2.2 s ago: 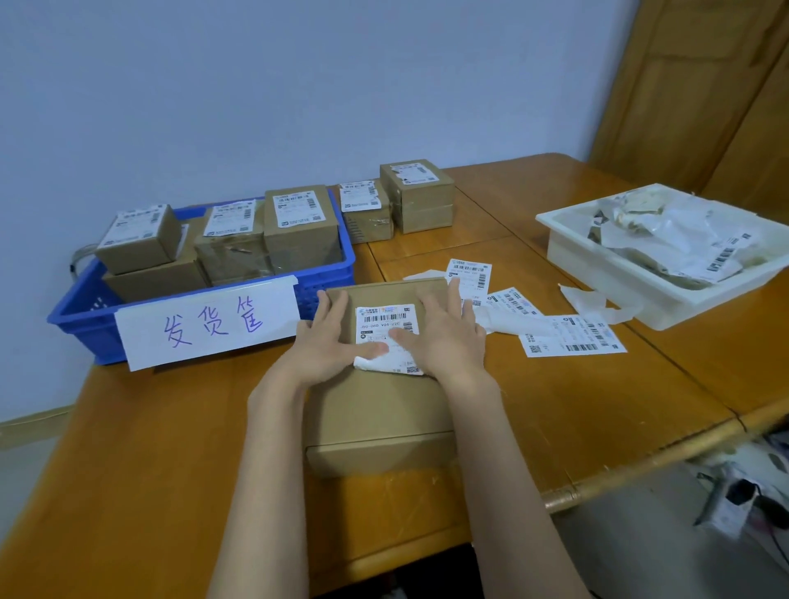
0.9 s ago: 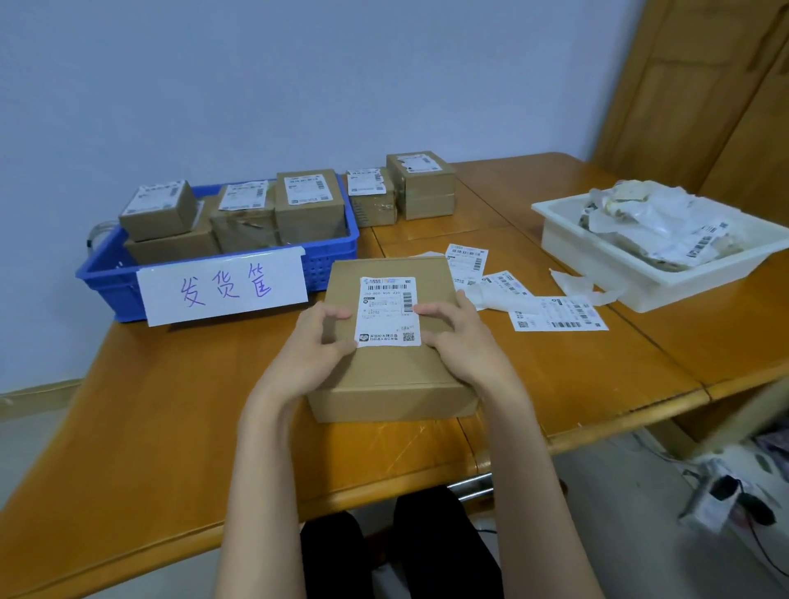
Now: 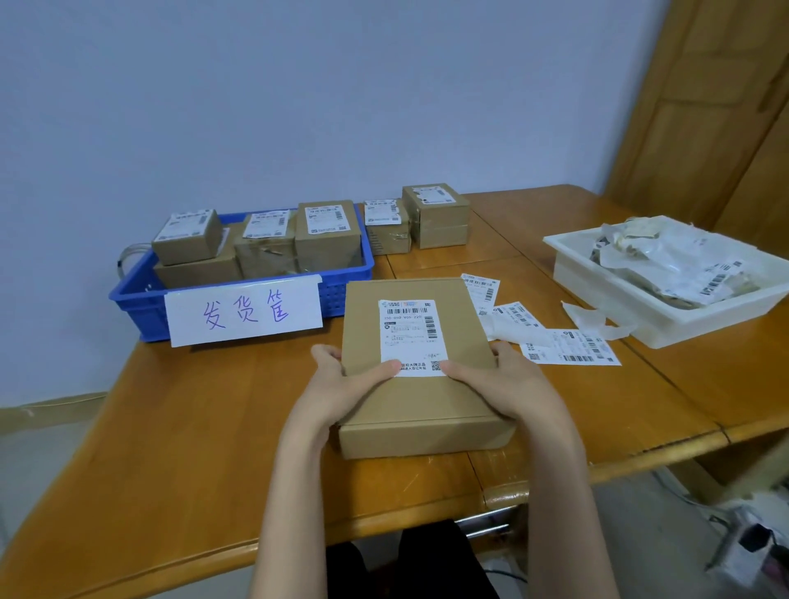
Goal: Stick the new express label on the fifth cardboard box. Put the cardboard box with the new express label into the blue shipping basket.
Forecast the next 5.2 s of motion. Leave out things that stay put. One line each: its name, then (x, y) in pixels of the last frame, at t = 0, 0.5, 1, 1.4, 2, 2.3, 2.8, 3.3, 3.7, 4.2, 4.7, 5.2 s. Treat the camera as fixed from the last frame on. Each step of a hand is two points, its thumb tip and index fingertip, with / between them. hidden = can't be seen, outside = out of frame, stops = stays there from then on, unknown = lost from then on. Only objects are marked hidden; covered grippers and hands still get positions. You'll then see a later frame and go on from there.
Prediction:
large flat cardboard box: (419, 364) (365, 296) (262, 177) (202, 219) (204, 242) stops
medium taped cardboard box: (436, 215) (436, 215) (436, 215) (436, 215) (436, 215) (436, 215) (436, 215) (448, 199) (479, 199) (436, 303) (406, 373) (398, 384)
torn white express label: (434, 195) (434, 195) (434, 195) (434, 195) (434, 195) (434, 195) (434, 195) (446, 185) (476, 182) (435, 273) (396, 344) (386, 350)
left hand: (401, 358)/(348, 355) (345, 306)/(274, 318) (234, 216)/(139, 198) (192, 249)/(140, 245) (194, 276)/(134, 278) (202, 123)/(213, 126) (427, 188)/(395, 195) (441, 193)/(418, 207) (461, 201)/(443, 208) (421, 295)/(390, 304) (372, 389)/(348, 381) (346, 292)/(357, 291)
right hand: (439, 356)/(472, 345) (437, 301)/(472, 297) (323, 212)/(355, 180) (282, 235)/(282, 186) (277, 267)/(291, 227) (356, 216)/(370, 201) (473, 195)/(484, 215) (459, 198)/(467, 220) (489, 203)/(500, 229) (452, 306)/(471, 323) (424, 383)/(454, 366) (374, 303)/(352, 298)

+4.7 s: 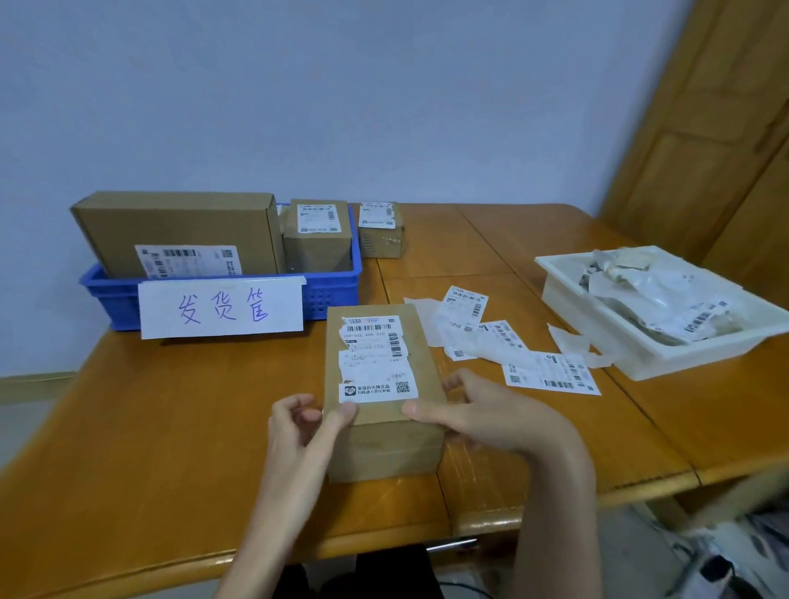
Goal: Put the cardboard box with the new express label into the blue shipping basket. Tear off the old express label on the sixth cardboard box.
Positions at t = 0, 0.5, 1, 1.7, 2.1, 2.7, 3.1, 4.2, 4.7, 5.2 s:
torn white express label: (375, 358) (358, 359) stops
left hand: (343, 407)/(322, 393) (329, 298)/(341, 297) (336, 314)/(352, 317) (330, 312)/(342, 331) (330, 309)/(343, 327) (337, 308)/(349, 320) stops
right hand: (399, 404)/(433, 385) (357, 313)/(335, 305) (356, 313)/(342, 318) (355, 316)/(341, 321) (366, 312)/(349, 296) (382, 316)/(362, 306) (361, 320)/(359, 319) (383, 310)/(370, 310) (391, 311)/(389, 320) (329, 317)/(356, 333)

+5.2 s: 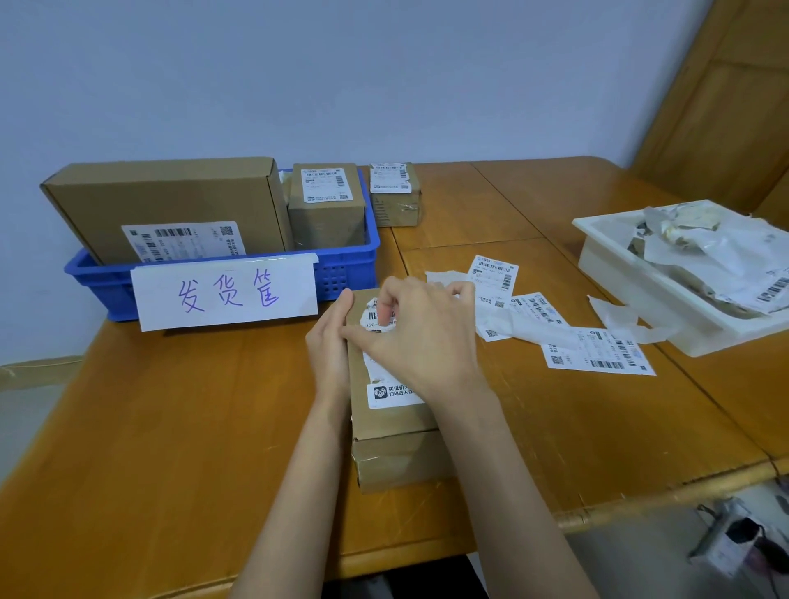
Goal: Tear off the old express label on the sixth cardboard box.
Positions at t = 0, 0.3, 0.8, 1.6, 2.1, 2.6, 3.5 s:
torn white express label: (380, 363) (389, 361) (407, 350) (391, 355) (391, 357) (385, 360) (394, 354)
right hand: (350, 303)/(382, 320) (384, 302)/(389, 328) (447, 297)/(441, 277) (422, 309)/(396, 314) (410, 300)/(396, 294) (394, 312)/(363, 281) (409, 296)/(401, 292)

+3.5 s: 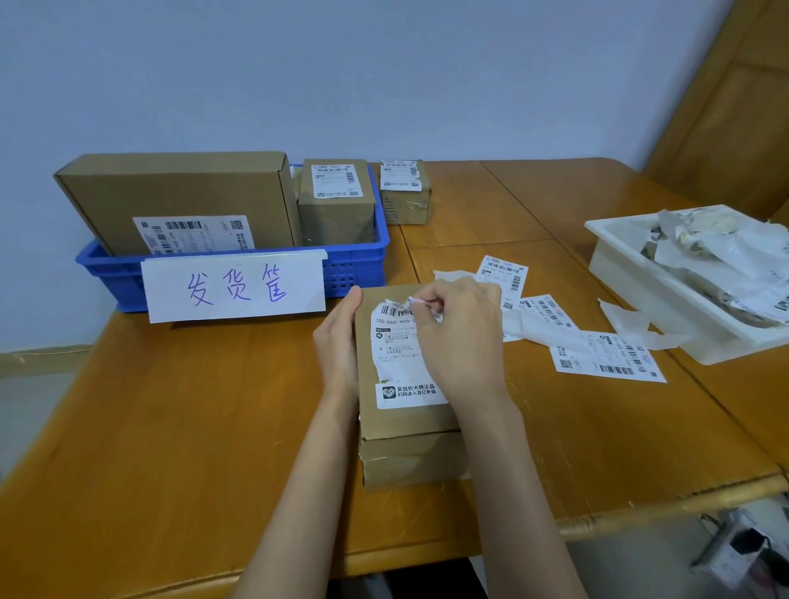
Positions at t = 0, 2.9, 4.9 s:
torn white express label: (402, 353) (396, 330) (406, 330)
right hand: (418, 295)/(411, 291) (397, 339)/(400, 353) (390, 379)/(395, 387)

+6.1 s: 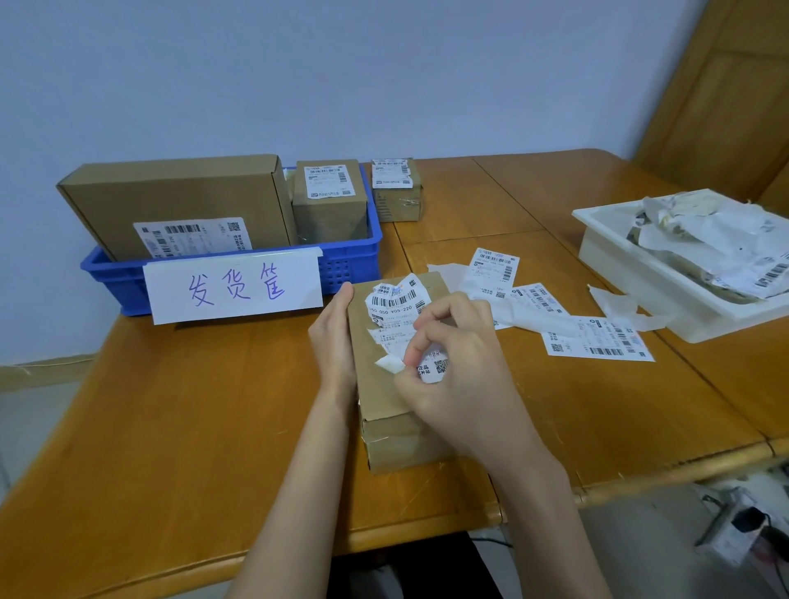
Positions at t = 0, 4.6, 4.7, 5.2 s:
torn white express label: (401, 324) (395, 320) (390, 324) (389, 335)
right hand: (402, 365)/(407, 370) (412, 313)/(428, 284) (413, 315)/(415, 288) (415, 314)/(404, 294)

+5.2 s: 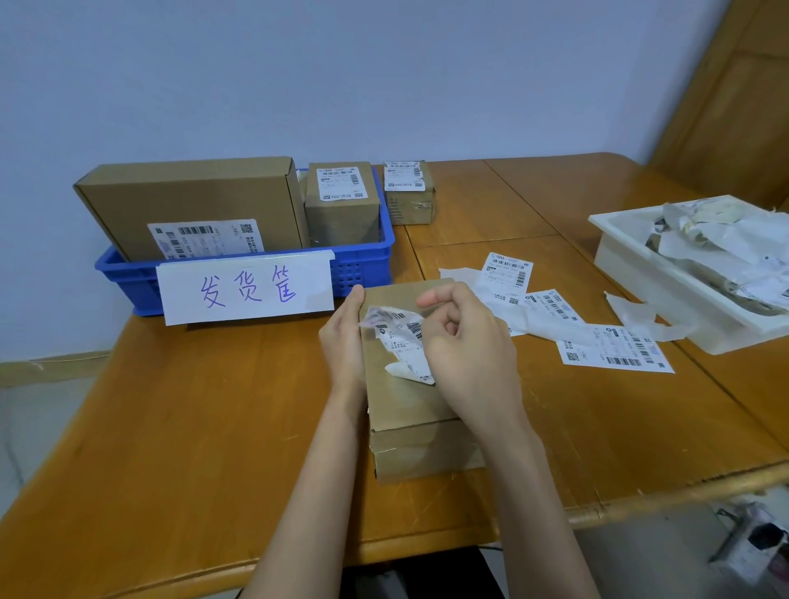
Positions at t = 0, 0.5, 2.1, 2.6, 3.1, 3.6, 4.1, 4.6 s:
medium taped cardboard box: (417, 383) (416, 384) (416, 383) (417, 382) (417, 384) (417, 351) stops
torn white express label: (403, 342) (405, 329) (405, 335) (451, 294) (429, 295) (659, 271) outside outside
left hand: (364, 290)/(376, 305) (365, 286)/(378, 302) (357, 283)/(371, 295) (363, 287)/(380, 300) (366, 285)/(373, 292) (601, 215)/(608, 211) (725, 306)/(736, 323) (732, 318)/(731, 323)
right hand: (429, 321)/(419, 301) (426, 328)/(424, 298) (397, 382)/(419, 353) (438, 306)/(453, 329) (425, 299)/(433, 331) (667, 268)/(646, 278) outside (778, 262)/outside

